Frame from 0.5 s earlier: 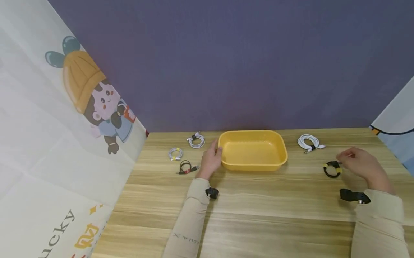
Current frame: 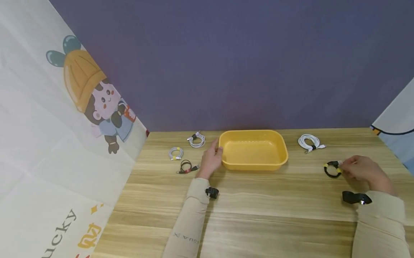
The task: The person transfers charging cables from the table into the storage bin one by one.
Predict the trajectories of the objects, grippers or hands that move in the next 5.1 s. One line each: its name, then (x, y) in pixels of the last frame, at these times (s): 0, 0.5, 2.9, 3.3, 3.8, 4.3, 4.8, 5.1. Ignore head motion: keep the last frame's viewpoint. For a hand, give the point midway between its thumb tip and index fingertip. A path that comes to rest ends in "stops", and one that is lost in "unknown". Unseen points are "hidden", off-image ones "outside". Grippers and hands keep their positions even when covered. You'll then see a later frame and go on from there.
black coiled cable with yellow ties: (334, 167) (333, 169) (326, 160) (323, 156) (318, 152) (311, 149) (300, 147) (294, 146)

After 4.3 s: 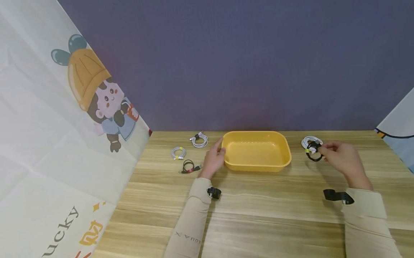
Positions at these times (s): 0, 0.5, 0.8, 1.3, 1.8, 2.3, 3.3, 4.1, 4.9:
black coiled cable with yellow ties: (314, 151) (304, 149) (297, 148) (290, 149) (285, 150) (282, 152) (277, 156) (274, 155) (275, 143)
left hand: (225, 142) (225, 142) (225, 142) (225, 142) (225, 142) (225, 142) (226, 142) (227, 140) (230, 131)
right hand: (324, 149) (313, 146) (308, 146) (299, 147) (294, 148) (289, 149) (282, 152) (278, 152) (278, 140)

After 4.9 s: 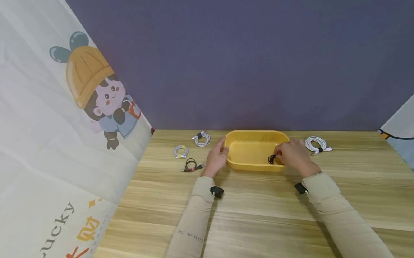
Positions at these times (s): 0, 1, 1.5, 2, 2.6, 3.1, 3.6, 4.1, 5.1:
black coiled cable with yellow ties: (276, 159) (273, 164) (271, 172) (267, 177) stops
large white coiled cable with black tie: (316, 145) (316, 145) (316, 145) (316, 145) (316, 145) (316, 145) (305, 171) (306, 170) (306, 177)
left hand: (228, 141) (227, 144) (224, 148) (222, 151) stops
right hand: (278, 158) (277, 165) (274, 171) (271, 172) (288, 160) (313, 162) (321, 169) (323, 171) (319, 178)

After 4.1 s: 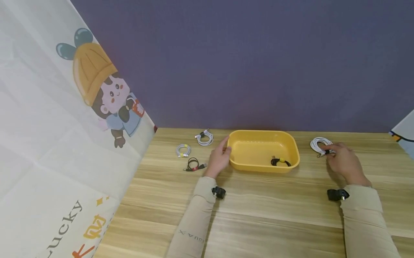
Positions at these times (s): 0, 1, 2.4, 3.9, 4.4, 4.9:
large white coiled cable with black tie: (322, 145) (322, 152) (325, 143) (322, 137) (319, 137) (316, 134)
right hand: (330, 151) (326, 158) (325, 150) (319, 143) (316, 142) (312, 141)

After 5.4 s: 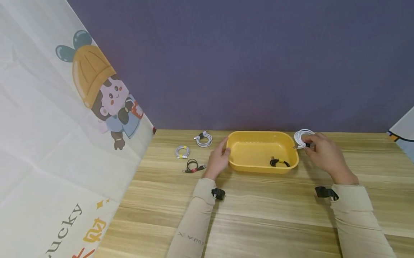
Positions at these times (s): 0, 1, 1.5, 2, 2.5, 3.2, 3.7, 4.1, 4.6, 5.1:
large white coiled cable with black tie: (305, 138) (297, 139) (294, 139) (290, 140) (287, 141) (282, 143) (279, 144) stops
right hand: (307, 145) (299, 145) (296, 146) (293, 146) (289, 148) (284, 150) (282, 151) (281, 151) (279, 149) (278, 149)

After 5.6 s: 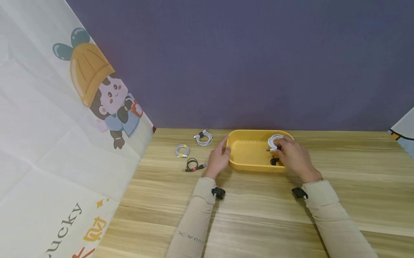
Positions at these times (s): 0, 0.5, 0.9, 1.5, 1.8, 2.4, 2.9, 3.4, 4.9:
right hand: (278, 148) (277, 149) (278, 150) (277, 152) (276, 153) (278, 155) (282, 155) (277, 150) (297, 141)

